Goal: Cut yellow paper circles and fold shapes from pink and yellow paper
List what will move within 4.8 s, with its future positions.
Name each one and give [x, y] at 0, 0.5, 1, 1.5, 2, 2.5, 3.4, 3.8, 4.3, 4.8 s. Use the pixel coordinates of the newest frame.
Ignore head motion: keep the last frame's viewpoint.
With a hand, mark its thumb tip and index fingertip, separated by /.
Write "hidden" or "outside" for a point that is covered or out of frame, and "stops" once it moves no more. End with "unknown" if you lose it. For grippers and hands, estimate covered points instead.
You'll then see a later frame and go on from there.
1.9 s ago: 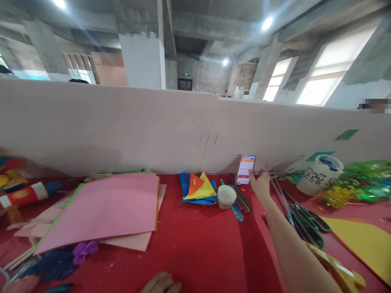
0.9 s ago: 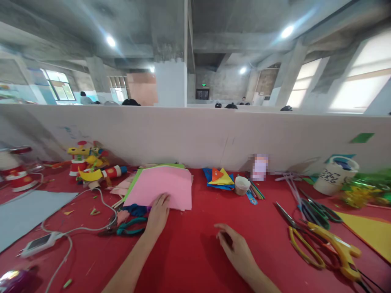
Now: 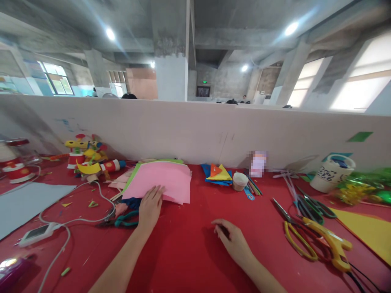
orange folded paper: [215, 170] [215, 170] [213, 168] [206, 224] [209, 232] [213, 232] [214, 237] [213, 225] [213, 238] [215, 239]
left hand: [161, 196]/[164, 188] [161, 198]/[162, 185] [174, 197]/[173, 185] [201, 217]/[199, 207] [208, 228]/[204, 206] [209, 233]/[210, 219] [202, 225]/[205, 233] [204, 224]/[205, 224] [206, 233]/[209, 229] [204, 234]/[212, 232]
right hand: [217, 227]/[212, 225] [212, 188]/[211, 182] [219, 177]/[215, 173] [218, 232]/[214, 229] [222, 230]/[222, 237] [224, 229]/[221, 227] [231, 237]/[223, 238] [227, 229]/[222, 228] [224, 232]/[222, 225] [238, 185]/[249, 177]

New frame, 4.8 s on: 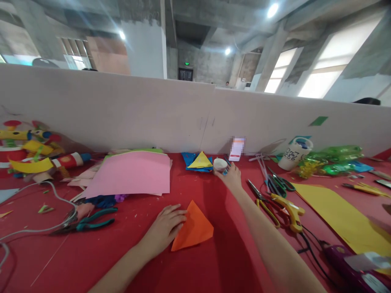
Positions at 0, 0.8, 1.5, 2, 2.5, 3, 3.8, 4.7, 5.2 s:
orange folded paper: [194, 228] [200, 234] [201, 246] [201, 245] [199, 178] [203, 155] [194, 156] stops
yellow folded paper: [201, 161] [201, 161] [201, 161] [201, 161] [201, 161] [205, 162] [199, 143] [191, 214] [196, 215]
paper cup: [220, 167] [204, 202] [197, 224] [197, 223] [223, 189] [222, 189] [222, 192] [209, 202] [214, 197]
left hand: [183, 225]/[191, 222] [181, 235]/[192, 217] [182, 229]/[188, 220] [181, 226]/[187, 226] [184, 179]/[189, 178] [201, 165]/[198, 156] [185, 139]/[186, 134] [165, 200]/[168, 199] [193, 253]/[201, 229]
right hand: [217, 172]/[227, 163] [205, 211]/[204, 191] [199, 233]/[190, 213] [198, 233]/[188, 212] [223, 195]/[222, 179] [222, 194]/[220, 179] [222, 200]/[219, 183] [207, 203]/[205, 191] [214, 193]/[212, 184]

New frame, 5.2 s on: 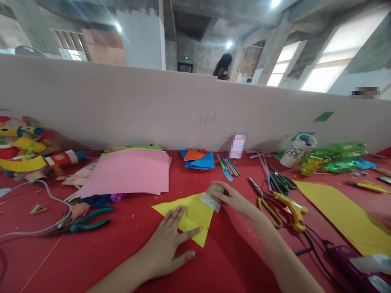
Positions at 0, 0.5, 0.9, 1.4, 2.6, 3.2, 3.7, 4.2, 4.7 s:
yellow folded paper: [194, 216] [206, 224] stops
paper cup: [213, 196] [199, 200] [189, 207] [190, 208] [191, 212] stops
left hand: [191, 255]/[200, 230] [180, 251]/[188, 224] [189, 258]/[194, 229] [188, 259]/[195, 230] [194, 226]/[193, 201] [192, 222]/[190, 199] [192, 222]/[189, 198] [190, 226]/[187, 195] [188, 230]/[184, 191]
right hand: [213, 193]/[212, 183] [198, 206]/[198, 186] [187, 218]/[186, 193] [189, 218]/[186, 193] [202, 196]/[202, 203] [234, 170]/[236, 167] [231, 171]/[233, 169] [236, 173]/[238, 173] [232, 173]/[235, 174]

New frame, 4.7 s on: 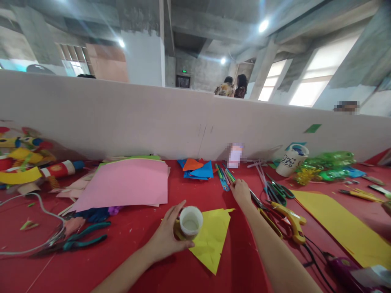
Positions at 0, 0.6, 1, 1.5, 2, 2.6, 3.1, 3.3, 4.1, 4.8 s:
teal marker: hidden [226, 172] [194, 191] [217, 261] [231, 254] [194, 259] [186, 263] [186, 264] [210, 259] [217, 242]
left hand: [189, 244]/[185, 202] [181, 232]/[179, 200] [193, 215]/[196, 198] [201, 276]/[210, 273] [168, 214]/[179, 221] [192, 234]/[196, 205] [192, 215]/[195, 219] [192, 216]/[196, 217] [192, 216]/[192, 220] [192, 214]/[189, 220]
right hand: [231, 183]/[234, 184] [224, 176]/[227, 173] [203, 211]/[202, 214] [200, 249]/[197, 254] [218, 240]/[215, 252] [189, 253]/[187, 256] [186, 253]/[184, 259] [186, 253]/[183, 258] [207, 256]/[205, 262] [213, 238]/[217, 243]

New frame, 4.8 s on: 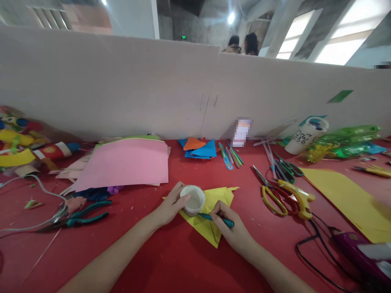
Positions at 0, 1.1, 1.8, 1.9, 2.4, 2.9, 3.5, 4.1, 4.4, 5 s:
teal marker: [217, 219] [218, 207] [216, 222] [216, 223] [222, 208] [200, 176] [184, 182] stops
left hand: [191, 194]/[189, 199] [191, 193]/[188, 197] [191, 192]/[188, 197] [191, 192]/[188, 196] [191, 192]/[188, 198] [192, 195]/[191, 199] [193, 195]/[195, 196] stops
right hand: [213, 216]/[217, 220] [212, 204]/[215, 206] [214, 222]/[214, 223] [214, 224]/[213, 224] [220, 203]/[222, 206] [196, 169]/[200, 177] [173, 179]/[182, 184] stops

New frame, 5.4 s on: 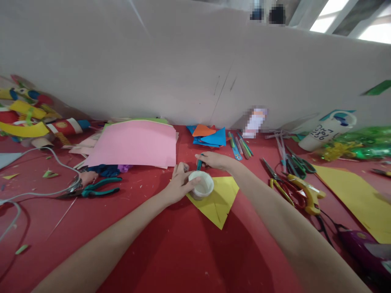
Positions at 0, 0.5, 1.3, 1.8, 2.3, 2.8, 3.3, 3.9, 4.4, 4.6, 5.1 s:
paper cup: [200, 186] [200, 185] [199, 184] [191, 181] [177, 170] [213, 169] [224, 178] stops
teal marker: [200, 164] [216, 168] [224, 186] [239, 174] [239, 178] [253, 187] [225, 207] [217, 204] [217, 202] [216, 202] [216, 199]
left hand: [200, 178]/[198, 183] [199, 176]/[198, 180] [198, 175]/[193, 182] [185, 166]/[184, 169] [171, 160]/[174, 163] [201, 155]/[207, 159] [218, 164]/[221, 173] [217, 167]/[222, 176] [219, 166]/[225, 174] [226, 163]/[231, 160] [242, 186]/[238, 172]
right hand: [193, 156]/[202, 164] [215, 160]/[214, 170] [228, 181]/[224, 186] [253, 168]/[245, 175] [255, 168]/[243, 174] [263, 172]/[256, 185] [220, 209]/[219, 208] [212, 202]/[216, 211] [211, 202]/[215, 208] [211, 201]/[214, 206] [213, 198]/[215, 203]

